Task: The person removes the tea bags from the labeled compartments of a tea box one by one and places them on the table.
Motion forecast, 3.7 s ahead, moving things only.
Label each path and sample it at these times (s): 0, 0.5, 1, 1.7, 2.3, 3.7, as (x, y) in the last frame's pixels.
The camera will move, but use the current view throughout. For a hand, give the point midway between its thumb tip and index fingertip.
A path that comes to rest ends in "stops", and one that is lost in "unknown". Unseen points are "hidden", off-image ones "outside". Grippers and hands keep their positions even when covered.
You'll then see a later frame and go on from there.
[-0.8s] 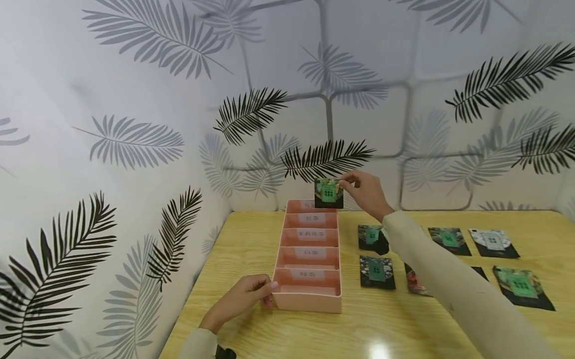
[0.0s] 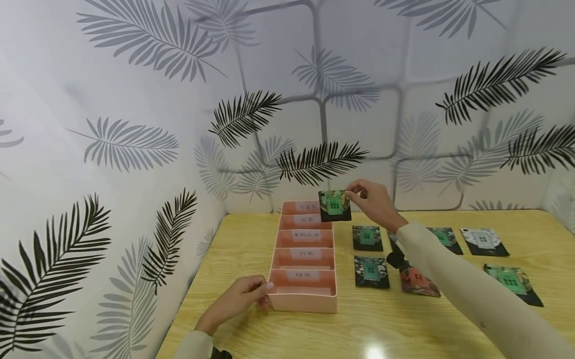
green and black tea bag: (335, 205) (345, 211) (355, 223) (365, 241) (371, 265) (382, 310)
right hand: (341, 191) (352, 198) (362, 208) (372, 225) (377, 243) (386, 284)

